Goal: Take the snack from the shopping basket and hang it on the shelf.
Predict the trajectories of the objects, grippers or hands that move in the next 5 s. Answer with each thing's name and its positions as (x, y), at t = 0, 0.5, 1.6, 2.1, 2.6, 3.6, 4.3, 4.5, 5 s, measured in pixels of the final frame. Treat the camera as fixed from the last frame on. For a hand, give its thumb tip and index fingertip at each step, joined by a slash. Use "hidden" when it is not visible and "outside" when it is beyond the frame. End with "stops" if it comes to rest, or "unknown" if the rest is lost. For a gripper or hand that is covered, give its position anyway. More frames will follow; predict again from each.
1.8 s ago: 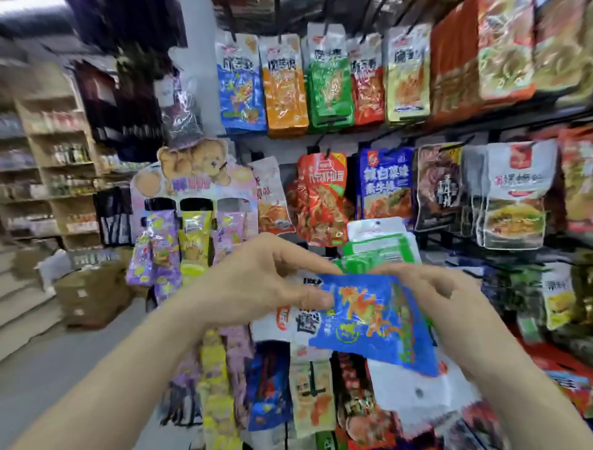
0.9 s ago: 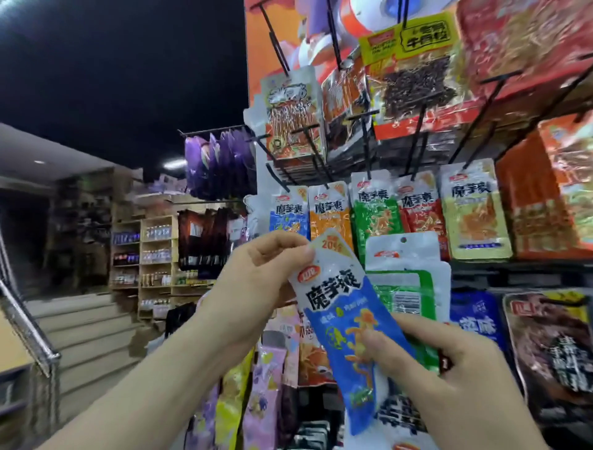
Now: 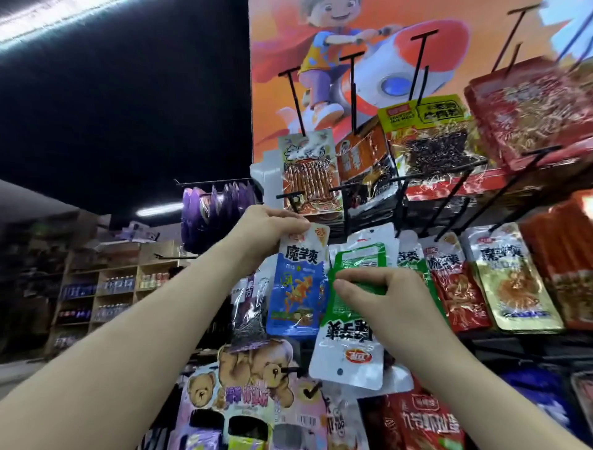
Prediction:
blue konjac snack packet: (298, 281) (293, 277) (333, 295) stops
green konjac snack packet: (352, 315) (333, 309) (372, 311) (379, 301) (377, 266) (418, 308) (432, 262) (436, 265) (440, 267)
red konjac snack packet: hidden hidden hidden hidden (397, 304) (485, 311) (506, 308) (506, 308) (491, 306)
left hand: (307, 228)/(307, 228) (301, 222)/(304, 229) (304, 303)/(327, 276) (356, 332)/(362, 311) (377, 296)/(385, 293) (382, 237)/(386, 243) (408, 199)/(411, 208) (432, 197)/(403, 210) (420, 236)/(397, 199)
right hand: (333, 279)/(331, 275) (315, 276)/(322, 266) (355, 281)/(368, 249) (405, 241)/(388, 213) (371, 266)/(380, 220) (427, 293)/(433, 298) (466, 281)/(473, 295) (467, 279)/(474, 300) (465, 284)/(468, 303)

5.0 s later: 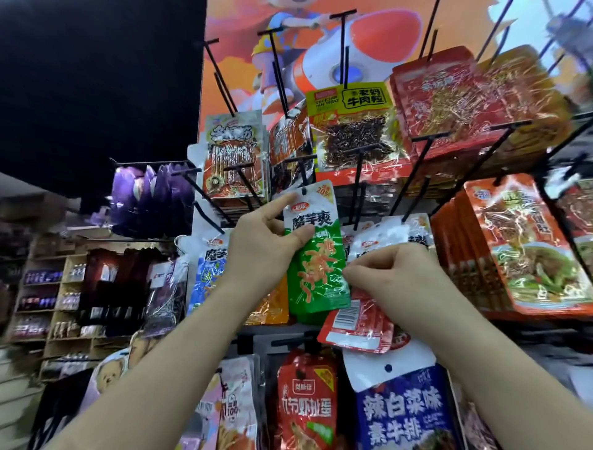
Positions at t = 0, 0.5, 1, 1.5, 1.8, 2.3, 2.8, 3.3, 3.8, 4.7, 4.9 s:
green konjac snack packet: (316, 251) (322, 272) (365, 281) stops
red konjac snack packet: (363, 292) (381, 281) (387, 251) (348, 236) (367, 269) (396, 351) (384, 292) (381, 245) (368, 248) (363, 274) (365, 287)
green konjac snack packet: hidden hidden (438, 233) (425, 246) (441, 255) (448, 286) (527, 307) (507, 261) (440, 226) (441, 253) (418, 254)
green konjac snack packet: hidden hidden hidden (404, 317) (425, 332) (498, 409) (560, 412) (514, 347) (440, 302) (453, 322) (461, 346)
left hand: (312, 221)/(295, 182) (322, 253)/(303, 224) (404, 292)/(367, 232) (333, 242)/(340, 213) (363, 299)/(377, 263) (350, 278)/(340, 252) (359, 216)/(364, 218) (371, 174)/(365, 172) (366, 184)/(377, 192) (364, 234)/(353, 228) (390, 198)/(389, 213)
right hand: (342, 269)/(342, 289) (369, 266)/(376, 214) (371, 236)/(437, 158) (414, 218)/(382, 221) (393, 243)/(395, 244) (399, 297)/(401, 300) (466, 297)/(472, 303) (457, 252)/(448, 254) (408, 227)/(398, 219) (418, 249)/(447, 167) (402, 271)/(462, 158)

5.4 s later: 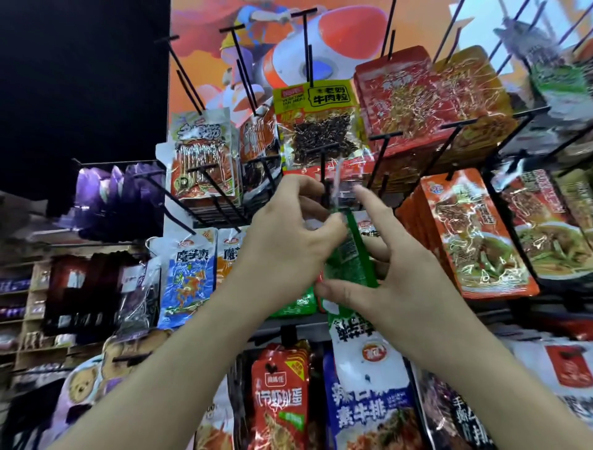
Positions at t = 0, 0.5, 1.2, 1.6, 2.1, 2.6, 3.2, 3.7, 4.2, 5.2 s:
green konjac snack packet: (347, 246) (319, 290) (278, 248) (286, 246) (275, 261) (285, 266) (281, 249) (277, 230) hidden hidden
green konjac snack packet: (363, 334) (376, 371) (352, 300) (333, 261) (327, 267) (333, 258) (286, 235) (299, 321) (272, 255) (279, 257)
left hand: (351, 212)/(331, 188) (295, 268)/(292, 229) (274, 187)/(273, 183) (277, 185)/(279, 189) (277, 223)/(257, 203) (287, 241)/(257, 224) (274, 186)/(279, 199) (274, 247)/(279, 260) (255, 191)/(254, 188) (276, 250)/(251, 193)
right hand: (313, 286)/(350, 173) (303, 269)/(316, 299) (320, 242)/(313, 259) (302, 216)/(307, 221) (308, 242)/(305, 227) (331, 242)/(324, 232) (323, 222)/(325, 262) (294, 299)/(308, 297) (293, 255)/(296, 211) (279, 251)/(278, 215)

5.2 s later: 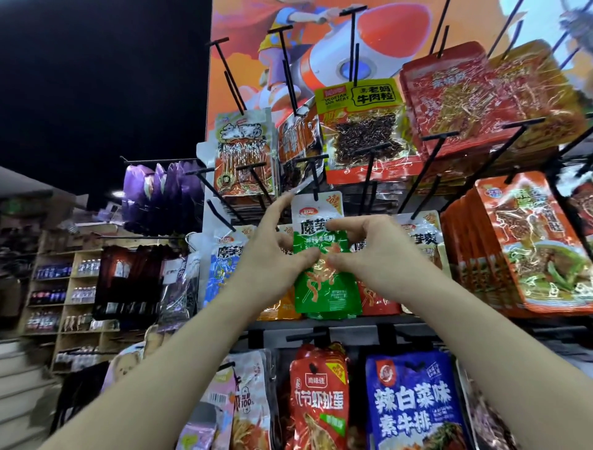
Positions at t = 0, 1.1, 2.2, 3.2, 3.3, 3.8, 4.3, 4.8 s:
left hand: (320, 249)/(297, 192) (334, 266)/(296, 223) unknown
right hand: (323, 251)/(322, 215) (333, 266)/(337, 212) unknown

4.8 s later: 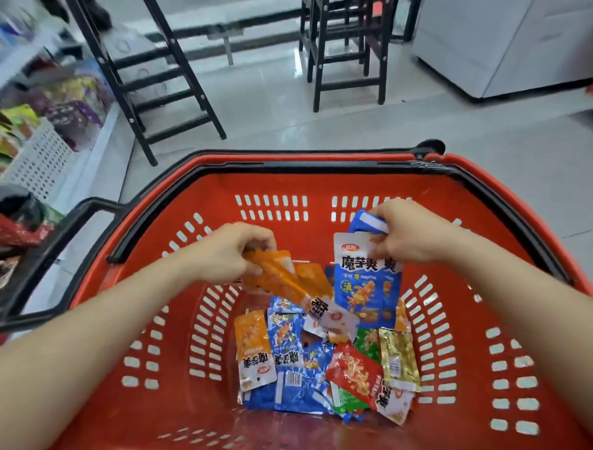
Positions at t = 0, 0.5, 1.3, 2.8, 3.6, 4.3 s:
orange konjac snack packet: (304, 295) (328, 186) hidden hidden hidden hidden
bunch of blue snack packets: (367, 276) (384, 262) hidden hidden hidden hidden
left hand: (260, 272)/(273, 263) (312, 240)/(323, 230) unknown
right hand: (366, 251)/(365, 239) (340, 206)/(339, 202) unknown

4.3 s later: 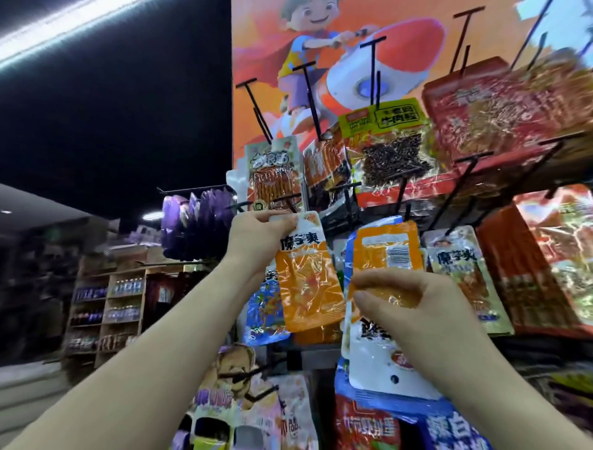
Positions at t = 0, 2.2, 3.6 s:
orange konjac snack packet: (308, 272) (297, 264) (297, 264)
orange konjac snack packet: (391, 306) (349, 283) (299, 365)
orange konjac snack packet: hidden (376, 365) (381, 345)
bunch of blue snack packets: (385, 390) (383, 402) outside
left hand: (299, 219)/(296, 218) (362, 298)/(346, 295) (297, 279)/(302, 281)
right hand: (351, 293)/(347, 286) (369, 270)/(360, 251) (341, 339)/(340, 346)

